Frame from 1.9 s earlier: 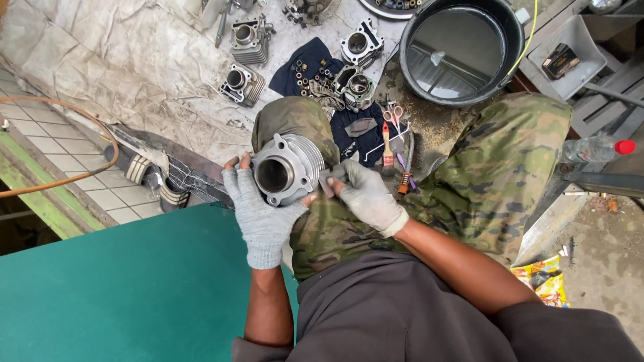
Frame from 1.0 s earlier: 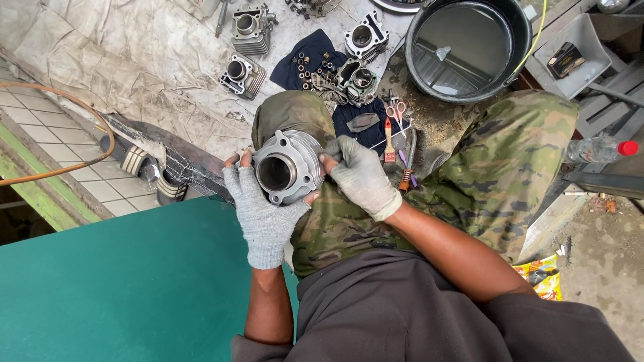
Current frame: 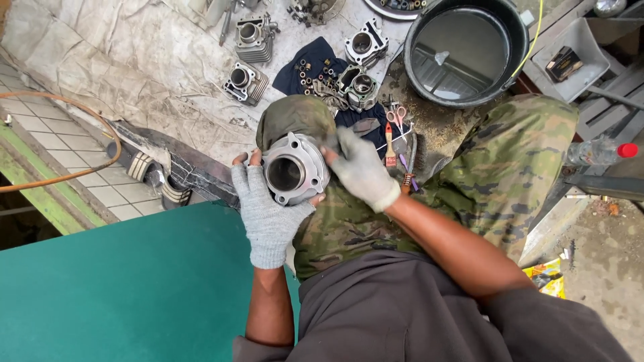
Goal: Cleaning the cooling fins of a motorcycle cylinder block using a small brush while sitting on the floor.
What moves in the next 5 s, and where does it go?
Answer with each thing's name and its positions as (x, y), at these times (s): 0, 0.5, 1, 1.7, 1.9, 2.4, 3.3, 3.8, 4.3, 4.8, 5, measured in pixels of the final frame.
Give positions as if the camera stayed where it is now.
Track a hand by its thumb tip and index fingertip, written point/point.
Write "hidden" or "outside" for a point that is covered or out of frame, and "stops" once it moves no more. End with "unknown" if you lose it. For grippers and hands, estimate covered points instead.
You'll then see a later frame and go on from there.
small gray piece of sandpaper: (330, 147) (336, 162) (334, 153) (337, 157) (329, 135) (331, 142) (334, 167) (334, 164) (332, 148) (323, 140) (337, 156)
right hand: (321, 152)/(323, 153) (329, 156)/(330, 160) (327, 152)/(326, 153) (331, 153)/(330, 154) (320, 139)/(321, 140) (323, 147)/(324, 147) (329, 166)/(329, 166) (332, 161)/(334, 162) (323, 150)/(324, 150) (321, 147)/(322, 147) (330, 154)/(329, 154)

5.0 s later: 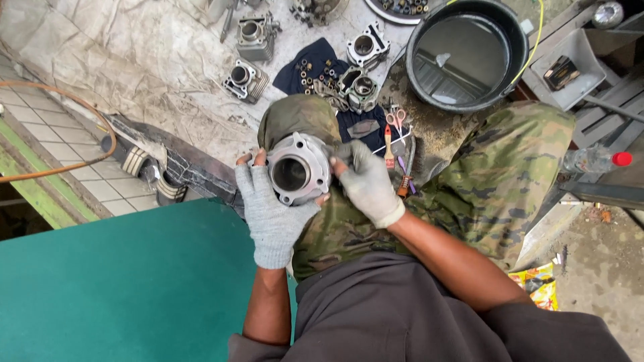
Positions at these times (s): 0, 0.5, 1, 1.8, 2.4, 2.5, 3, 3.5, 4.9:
small gray piece of sandpaper: (339, 155) (334, 144) (337, 151) (331, 139) (338, 146) (334, 135) (339, 170) (340, 148) (340, 168)
right hand: (332, 153)/(331, 153) (326, 149)/(326, 151) (328, 159)/(327, 162) (324, 139)/(326, 137) (328, 148)/(326, 151) (327, 141)/(327, 139) (334, 163)/(336, 168) (329, 151)/(331, 156) (327, 167)/(329, 173)

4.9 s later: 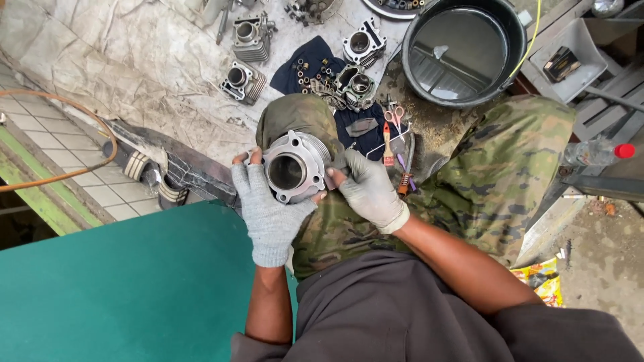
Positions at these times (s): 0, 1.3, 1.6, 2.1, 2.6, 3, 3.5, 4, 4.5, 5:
silver finned cylinder block: (295, 167) (293, 163) (291, 163) (297, 164) (293, 166) (291, 170) (287, 164) (279, 172) (279, 165) (286, 168)
small gray piece of sandpaper: (334, 169) (325, 138) (330, 157) (323, 130) (331, 148) (329, 154) (324, 153) (320, 155) (325, 144) (339, 146)
left hand: (321, 192)/(257, 147) (321, 192)/(257, 146) (318, 192)/(254, 147) (323, 192)/(258, 146) (320, 191)/(255, 150) (318, 193)/(250, 154) (317, 200)/(245, 151) (296, 207)/(230, 165) (294, 199)/(228, 176) (309, 205)/(236, 174)
right hand: (321, 167)/(323, 174) (318, 142)/(320, 148) (322, 157)/(324, 165) (319, 139)/(321, 143) (322, 160)/(323, 168) (317, 156)/(318, 161) (314, 156)/(316, 162) (315, 157)/(316, 158) (317, 145)/(318, 148) (335, 141)/(335, 143)

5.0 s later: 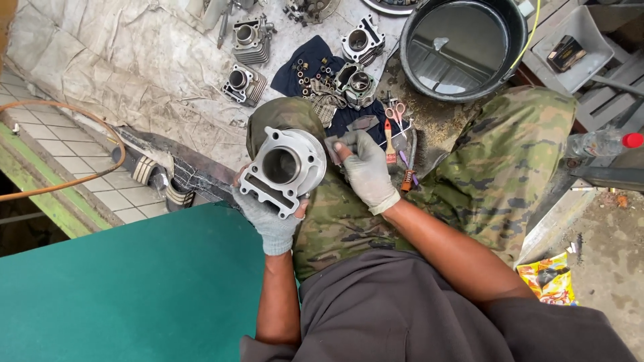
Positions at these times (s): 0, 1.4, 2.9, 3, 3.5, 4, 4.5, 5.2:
silver finned cylinder block: (285, 169) (282, 159) (271, 165) stops
small gray piece of sandpaper: (337, 146) (327, 139) (316, 143) (316, 148) (316, 142) (321, 158) (315, 138) (319, 152)
left hand: (308, 204)/(236, 176) (319, 182)/(241, 180) (314, 203)/(239, 181) (312, 198)/(238, 186) (313, 192)/(238, 179) (314, 193)/(237, 178) (316, 184)/(242, 173) (316, 186)/(241, 174)
right hand: (333, 141)/(333, 143) (323, 141)/(324, 144) (305, 148)/(305, 149) (303, 153)/(303, 154) (313, 145)/(315, 145) (314, 162)/(315, 160) (311, 147)/(314, 147) (313, 155)/(317, 156)

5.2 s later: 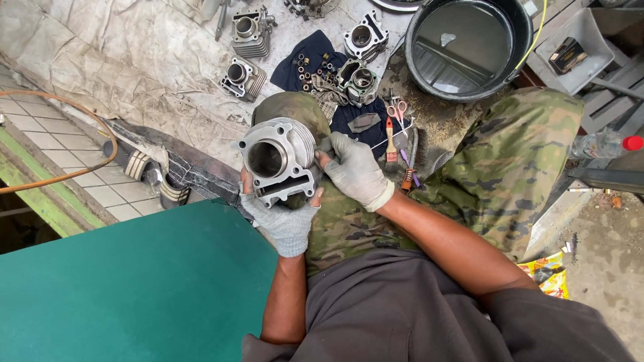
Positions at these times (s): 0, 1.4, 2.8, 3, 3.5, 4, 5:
silver finned cylinder block: (280, 160) (277, 153) (283, 156) (285, 155) (280, 154) (280, 156) (256, 187)
small gray piece of sandpaper: (323, 149) (322, 144) (326, 150) (331, 133) (324, 147) (327, 162) (378, 157)
left hand: (321, 184)/(245, 171) (320, 187)/(243, 174) (323, 186)/(246, 170) (324, 185)/(249, 168) (326, 180)/(248, 167) (321, 185)/(243, 173) (268, 224)/(228, 198)
right hand: (317, 152)/(321, 153) (315, 150)/(319, 148) (325, 147)/(326, 149) (325, 132)/(328, 131) (320, 154)/(322, 153) (325, 162)/(325, 165) (372, 157)/(371, 160)

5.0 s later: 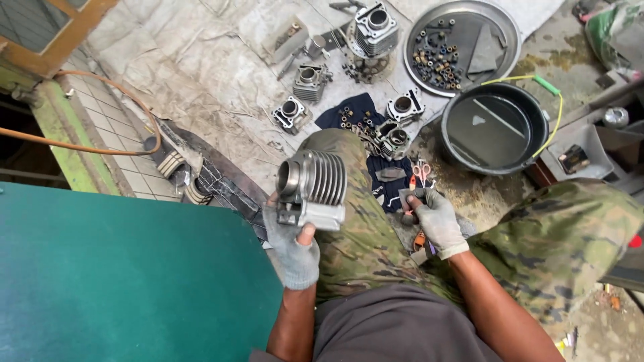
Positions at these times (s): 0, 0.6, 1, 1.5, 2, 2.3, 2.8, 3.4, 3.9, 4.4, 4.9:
silver finned cylinder block: (312, 189) (376, 212) (424, 192) (390, 115) (383, 34) (374, 41) (363, 44) (390, 44) (418, 42) (406, 38) (410, 27)
small gray piece of sandpaper: (410, 198) (422, 165) (478, 154) (453, 110) (404, 199) hidden hidden hidden hidden hidden hidden
left hand: (316, 223)/(282, 195) (336, 288)/(311, 189) (420, 233)/(355, 177) (377, 140)/(360, 101) (386, 13)/(360, 14) (377, 21)/(339, 25) (361, 43)/(333, 37) (397, 24)/(344, 31) (417, 43)/(390, 24) (408, 45)/(384, 20) (411, 39)/(374, 19)
right hand: (405, 196)/(402, 199) (439, 170)/(419, 167) (488, 149)/(475, 142) (461, 108)/(454, 110) (408, 195)/(408, 197) (390, 223)/(379, 223) (353, 297)/(359, 294) (353, 282)/(362, 292) (351, 281)/(362, 292) (352, 255)/(365, 268) (399, 201)/(410, 208)

